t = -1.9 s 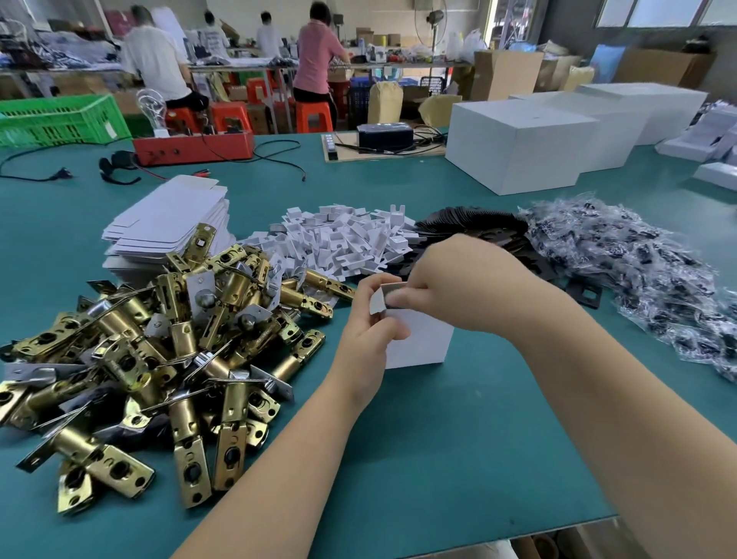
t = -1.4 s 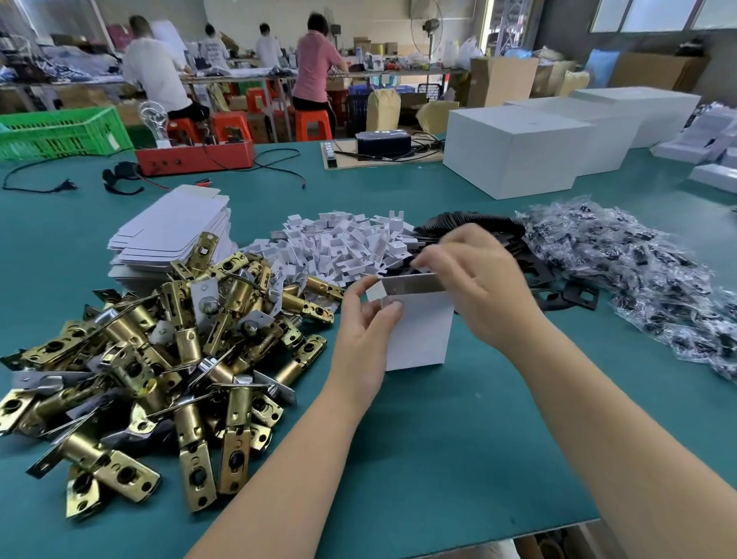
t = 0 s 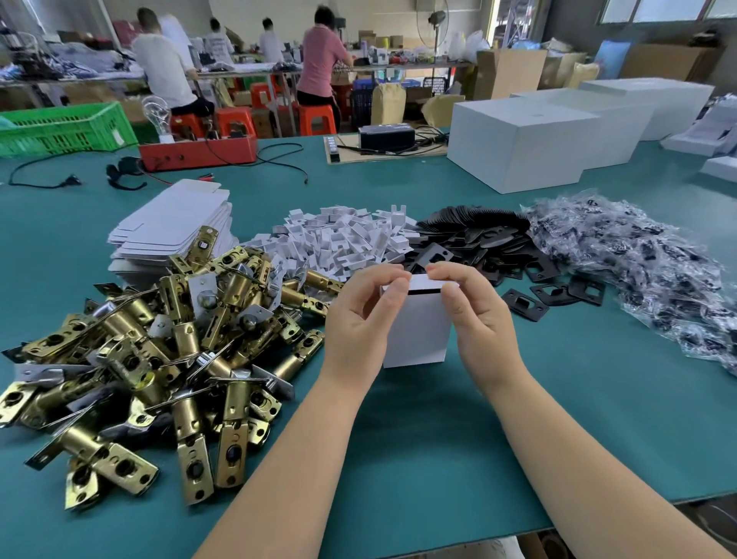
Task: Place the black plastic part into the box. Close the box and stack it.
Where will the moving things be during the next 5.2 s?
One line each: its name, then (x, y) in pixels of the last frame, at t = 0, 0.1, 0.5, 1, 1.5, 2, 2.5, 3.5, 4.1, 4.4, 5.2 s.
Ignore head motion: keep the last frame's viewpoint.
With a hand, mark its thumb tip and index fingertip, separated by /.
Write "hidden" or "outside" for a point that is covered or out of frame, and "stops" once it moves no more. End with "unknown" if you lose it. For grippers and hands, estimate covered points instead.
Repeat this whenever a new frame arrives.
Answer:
small white cardboard box: (416, 323) (418, 327) (428, 334) (416, 332) (419, 342) (411, 325) (398, 320) (389, 310) (359, 304) stops
small white cardboard box: (173, 210) (173, 210) (173, 210) (173, 210) (173, 210) (173, 210) (173, 210) (173, 210) (173, 210) (141, 221) (304, 169)
left hand: (404, 282)/(413, 277) (409, 285)/(412, 269) (399, 270)/(411, 258) (390, 285)/(410, 264) (397, 298)/(406, 276) (385, 298)/(363, 280) (406, 338)/(364, 304) (373, 310)/(364, 296) (237, 197)/(226, 187) (195, 214)/(184, 209) (271, 166)/(280, 146)
right hand: (438, 284)/(424, 277) (436, 288)/(423, 277) (431, 276)/(425, 262) (439, 281)/(423, 270) (429, 303)/(425, 279) (427, 308)/(440, 284) (413, 334)/(425, 291) (430, 312)/(427, 280) (449, 305)/(444, 291) (451, 304)/(442, 298) (443, 302)/(432, 294)

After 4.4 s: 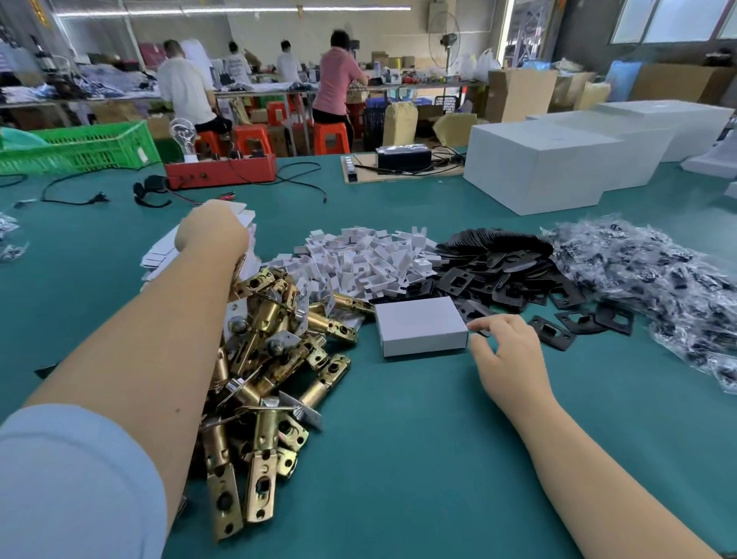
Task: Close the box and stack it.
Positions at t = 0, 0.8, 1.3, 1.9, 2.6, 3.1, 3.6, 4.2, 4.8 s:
small white cardboard box: (173, 244) (343, 205) (448, 320) (436, 321) (431, 332) (446, 383) (461, 400) (442, 387) (451, 405)
left hand: (223, 236)/(212, 231) (305, 196)/(314, 176) (424, 365)/(411, 314) (421, 367)/(408, 320) (413, 343)/(422, 363) (422, 348)/(431, 358) (428, 345)/(452, 370) (417, 335)/(415, 291) (415, 333)/(435, 333)
right hand: (477, 332)/(467, 325) (470, 331)/(459, 322) (445, 351)/(459, 309) (449, 366)/(453, 289) (445, 335)/(445, 312) (459, 338)/(455, 359) (489, 327)/(479, 348) (458, 345)/(455, 304) (453, 340)/(437, 336)

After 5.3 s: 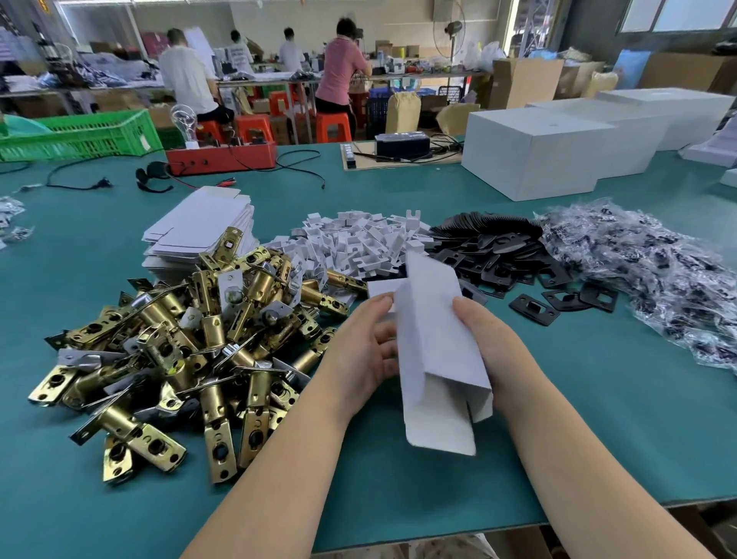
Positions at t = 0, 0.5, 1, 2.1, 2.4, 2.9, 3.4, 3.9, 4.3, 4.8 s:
small white cardboard box: (441, 348) (439, 366) (433, 385) (472, 375) (404, 297) (437, 303) (441, 299) (446, 296) (443, 295) (439, 297)
left hand: (404, 299)/(413, 295) (427, 307)/(420, 308) (398, 302)/(413, 321) (409, 327)/(434, 313) (338, 295)/(337, 267) (374, 279)/(382, 272) (389, 307)/(379, 283) (383, 296)/(383, 266) (375, 288)/(393, 273) (372, 284)/(395, 271)
right hand: (447, 300)/(430, 309) (457, 293)/(440, 288) (436, 313)/(426, 330) (434, 311)/(412, 328) (478, 287)/(433, 291) (467, 305)/(468, 303) (466, 293)/(466, 296) (468, 306)/(463, 293) (463, 312)/(456, 298) (458, 310)/(452, 301)

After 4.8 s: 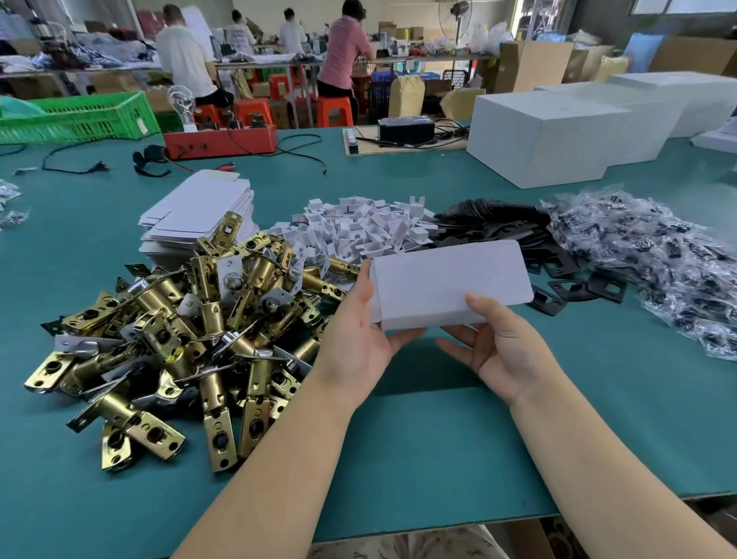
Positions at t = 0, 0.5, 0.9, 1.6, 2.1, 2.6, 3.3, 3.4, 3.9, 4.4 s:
small white cardboard box: (444, 285) (433, 289) (428, 292) (449, 299) (482, 291) (449, 295) (435, 317) (433, 315) (421, 299) (433, 321)
left hand: (376, 271)/(399, 259) (361, 273)/(369, 251) (349, 275)/(370, 265) (385, 292)/(419, 299) (423, 300)/(423, 276) (419, 334)/(421, 310) (422, 304)/(417, 253) (414, 304)/(418, 258) (411, 299)/(369, 245) (410, 284)/(407, 255)
right hand: (464, 299)/(457, 290) (454, 301)/(443, 292) (443, 305)/(438, 301) (416, 319)/(444, 276) (466, 287)/(483, 273) (487, 277)/(492, 265) (462, 286)/(484, 259) (456, 289)/(475, 247) (450, 291)/(458, 261) (441, 307)/(462, 278)

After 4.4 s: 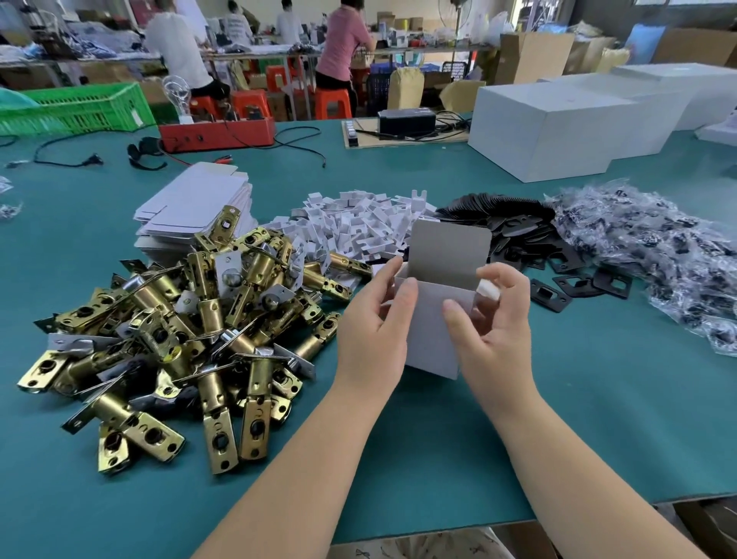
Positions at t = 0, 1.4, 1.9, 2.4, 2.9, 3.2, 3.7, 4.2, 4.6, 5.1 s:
small white cardboard box: (439, 319) (434, 330) (435, 329) (436, 321) (425, 324) (424, 325) (425, 323) (430, 337) (439, 343) (435, 323)
brass door latch: (349, 265) (349, 265) (349, 265) (349, 265) (349, 278) (348, 283) (359, 207) (422, 223) (442, 231) hidden
left hand: (415, 281)/(411, 250) (428, 291)/(406, 263) (423, 293)/(408, 278) (421, 295)/(410, 273) (355, 237)/(365, 230) (351, 263)/(350, 266) (339, 218)/(342, 226) (440, 212)/(419, 195) (453, 230)/(424, 199) (441, 274)/(418, 230)
right hand: (447, 304)/(469, 274) (440, 294)/(453, 261) (450, 292)/(442, 269) (457, 290)/(441, 268) (445, 297)/(444, 268) (444, 300)/(445, 270) (446, 295)/(459, 259) stops

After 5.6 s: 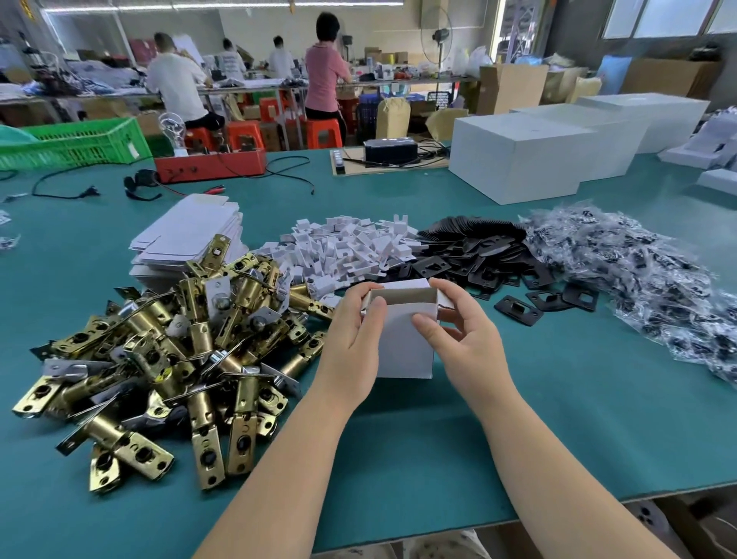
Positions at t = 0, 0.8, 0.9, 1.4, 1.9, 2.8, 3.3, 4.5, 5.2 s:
small white cardboard box: (404, 334) (398, 332) (398, 332) (400, 339) (401, 340) (402, 343) (403, 352) (407, 336) (403, 335)
small white folded insert: hidden hidden hidden (424, 278) (419, 287) (418, 289) (426, 298) hidden hidden
black plastic plate: (518, 310) (518, 310) (518, 310) (518, 310) (518, 310) (518, 310) (518, 310) (504, 310) (493, 291)
left hand: (379, 296)/(394, 288) (324, 264)/(328, 264) (331, 255)/(335, 248) (424, 285)/(438, 259) (406, 278)/(436, 269) (435, 287)/(435, 259) (429, 295)/(443, 285) (413, 321)/(396, 293) (376, 294)/(395, 286)
right hand: (412, 314)/(429, 279) (412, 319)/(424, 280) (413, 319)/(425, 280) (413, 317)/(443, 271) (413, 318)/(432, 281) (414, 316)/(427, 282) (415, 315)/(425, 282) (504, 313)/(513, 303) (513, 280)/(503, 287)

